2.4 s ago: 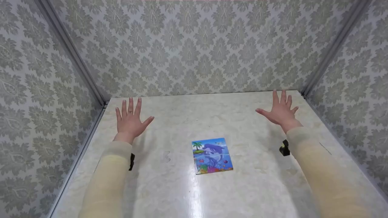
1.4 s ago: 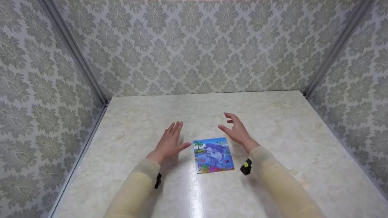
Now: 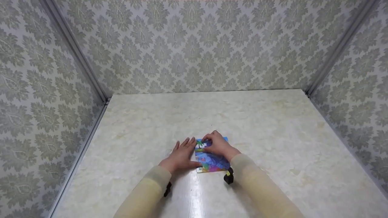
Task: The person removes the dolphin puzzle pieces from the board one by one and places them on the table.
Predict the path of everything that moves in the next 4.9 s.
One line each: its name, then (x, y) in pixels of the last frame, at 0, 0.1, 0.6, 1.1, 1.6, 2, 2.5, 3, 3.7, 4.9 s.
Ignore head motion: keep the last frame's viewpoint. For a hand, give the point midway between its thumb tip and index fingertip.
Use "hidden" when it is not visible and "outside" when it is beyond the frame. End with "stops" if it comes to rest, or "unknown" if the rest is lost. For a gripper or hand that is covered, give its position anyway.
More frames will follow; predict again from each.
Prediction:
palm tree corner puzzle piece: (201, 144) (201, 144) (201, 144) (201, 144) (201, 143) (203, 143) (224, 131) (244, 131) stops
right hand: (199, 144) (199, 145) (199, 144) (199, 145) (199, 143) (198, 142) (219, 128) (239, 128) (240, 129) (216, 132)

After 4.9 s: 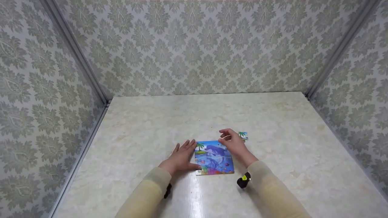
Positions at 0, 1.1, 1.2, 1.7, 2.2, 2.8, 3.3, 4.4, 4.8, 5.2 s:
dolphin head puzzle piece: (212, 146) (212, 146) (212, 146) (212, 146) (214, 144) (244, 134) (264, 136) stops
right hand: (216, 134) (208, 147) (208, 146) (210, 144) (214, 141) (244, 130) (264, 132) (265, 128) (252, 127) (235, 133)

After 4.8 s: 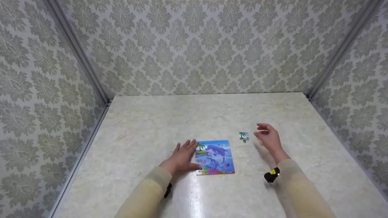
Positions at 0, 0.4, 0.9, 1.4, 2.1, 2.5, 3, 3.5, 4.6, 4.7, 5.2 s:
sky and dolphin fin corner puzzle piece: (223, 145) (223, 145) (223, 145) (223, 145) (222, 145) (222, 146) (224, 145) (241, 137) (285, 136) stops
right hand: (252, 127) (235, 133) (222, 143) (219, 147) (219, 147) (219, 146) (221, 142) (239, 136) (284, 134) stops

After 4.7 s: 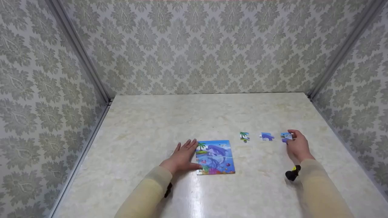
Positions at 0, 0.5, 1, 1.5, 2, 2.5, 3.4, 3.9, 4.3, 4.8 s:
island shore and water puzzle piece: (202, 156) (202, 156) (202, 156) (202, 156) (202, 156) (202, 156) (203, 156) (203, 155) (205, 154) (221, 147)
right hand: (284, 134) (284, 135) (283, 129) (263, 126) (234, 131) (210, 144) (202, 156) (203, 153) (205, 151) (219, 145)

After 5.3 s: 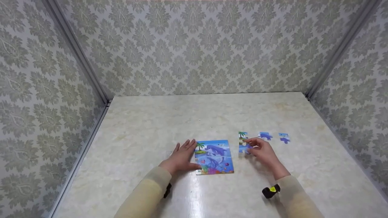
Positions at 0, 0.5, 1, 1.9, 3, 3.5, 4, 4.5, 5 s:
dolphin body puzzle piece: (213, 156) (213, 156) (213, 156) (213, 156) (213, 156) (212, 154) (216, 151) (239, 148) (262, 147)
right hand: (242, 144) (246, 148) (246, 146) (233, 144) (209, 154) (209, 152) (214, 148) (236, 142) (259, 140)

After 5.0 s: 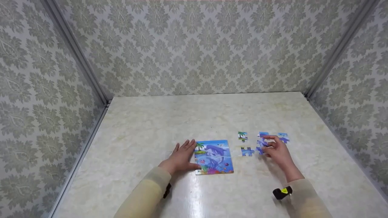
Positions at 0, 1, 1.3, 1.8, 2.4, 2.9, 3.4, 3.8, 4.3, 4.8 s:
right hand: (259, 140) (265, 144) (267, 143) (262, 139) (240, 141) (223, 149) (220, 155) stops

